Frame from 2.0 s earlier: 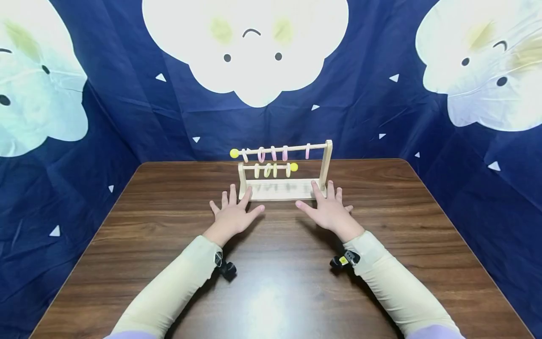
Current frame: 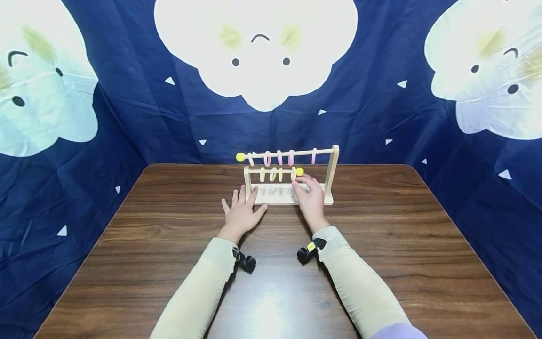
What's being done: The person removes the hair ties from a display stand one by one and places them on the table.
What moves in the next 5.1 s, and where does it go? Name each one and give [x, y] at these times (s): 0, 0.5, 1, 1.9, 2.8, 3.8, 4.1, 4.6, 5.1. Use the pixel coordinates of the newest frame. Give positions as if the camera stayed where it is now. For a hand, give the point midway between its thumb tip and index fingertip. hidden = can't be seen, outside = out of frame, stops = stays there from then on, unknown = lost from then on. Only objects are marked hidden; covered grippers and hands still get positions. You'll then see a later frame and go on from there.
pale yellow hair tie: [293, 174] [297, 172] [302, 173] [304, 187] [302, 198] [287, 213] [286, 214] [281, 216] [275, 215]
right hand: [287, 181] [290, 179] [295, 179] [296, 193] [298, 205] [284, 220] [282, 221] [276, 222] [269, 223]

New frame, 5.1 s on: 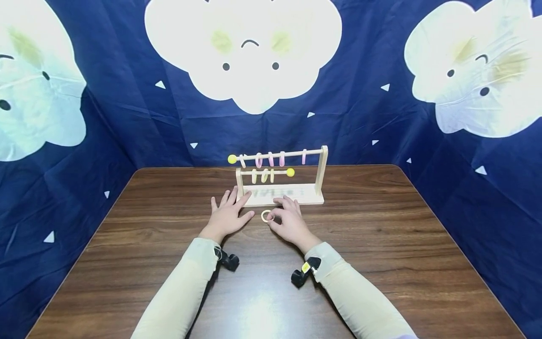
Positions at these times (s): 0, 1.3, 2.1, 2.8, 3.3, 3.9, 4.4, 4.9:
pale yellow hair tie: [268, 216] [260, 219] [255, 221] stops
pale yellow hair tie: [272, 175] [272, 175] [272, 175] [272, 175] [272, 175] [271, 176] [276, 176] [285, 176]
right hand: [262, 223] [254, 225] [249, 224] [266, 186] [265, 183] [262, 182] [269, 182] [278, 182]

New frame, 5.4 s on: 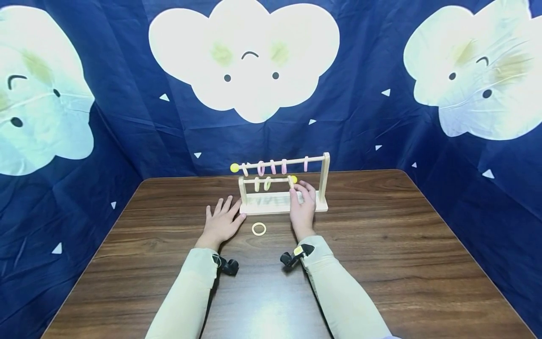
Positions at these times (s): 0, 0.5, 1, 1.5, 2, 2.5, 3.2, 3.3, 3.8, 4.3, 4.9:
pale yellow hair tie: [291, 182] [293, 182] [299, 179] [301, 186] [296, 200] [288, 211] [282, 220] [281, 221] [278, 224] stops
right hand: [284, 188] [288, 188] [291, 186] [294, 192] [288, 207] [281, 217] [274, 228] [273, 229] [270, 231] [268, 235] [269, 221]

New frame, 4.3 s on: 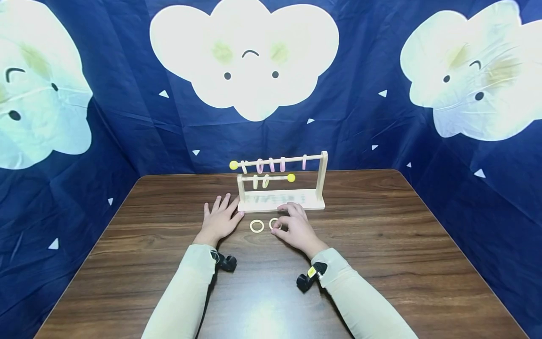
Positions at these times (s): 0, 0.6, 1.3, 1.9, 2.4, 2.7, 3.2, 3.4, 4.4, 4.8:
pale yellow hair tie: [266, 181] [266, 181] [266, 181] [265, 182] [267, 182] [272, 181] [281, 180] [285, 179] [293, 178] [298, 176]
right hand: [267, 232] [267, 219] [263, 192] [257, 187] [258, 187] [264, 186] [274, 185] [277, 185] [289, 183] [290, 181]

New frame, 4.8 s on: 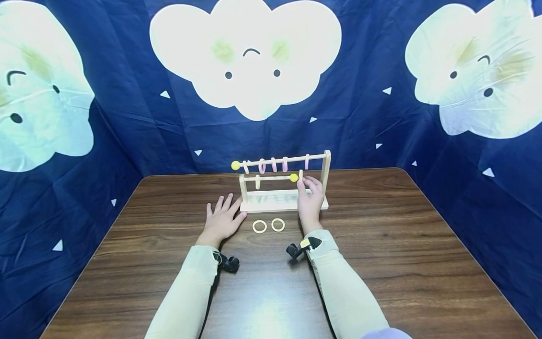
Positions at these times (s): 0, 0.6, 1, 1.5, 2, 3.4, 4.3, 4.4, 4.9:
pale yellow hair tie: [301, 176] [304, 183] [304, 192] [302, 201] [299, 213] [298, 221] stops
right hand: [292, 181] [295, 187] [295, 196] [293, 207] [291, 218] [287, 227] [261, 193] [257, 191] [248, 187]

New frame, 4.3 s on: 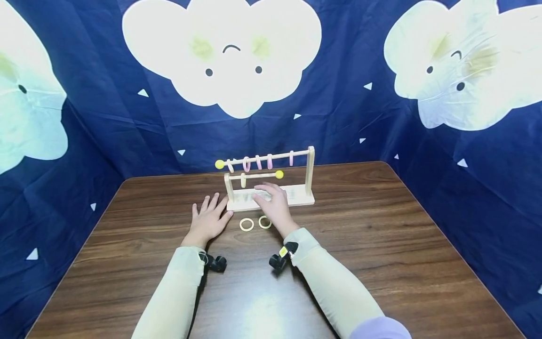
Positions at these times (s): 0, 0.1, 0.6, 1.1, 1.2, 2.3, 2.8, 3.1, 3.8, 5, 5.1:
pale yellow hair tie: [243, 180] [243, 180] [242, 181] [250, 178] [252, 177] [272, 177] [277, 177] [279, 176] [288, 180] [303, 198] [303, 200]
right hand: [247, 191] [243, 190] [234, 186] [242, 183] [244, 183] [265, 183] [270, 182] [272, 182] [280, 185] [295, 204] [296, 206]

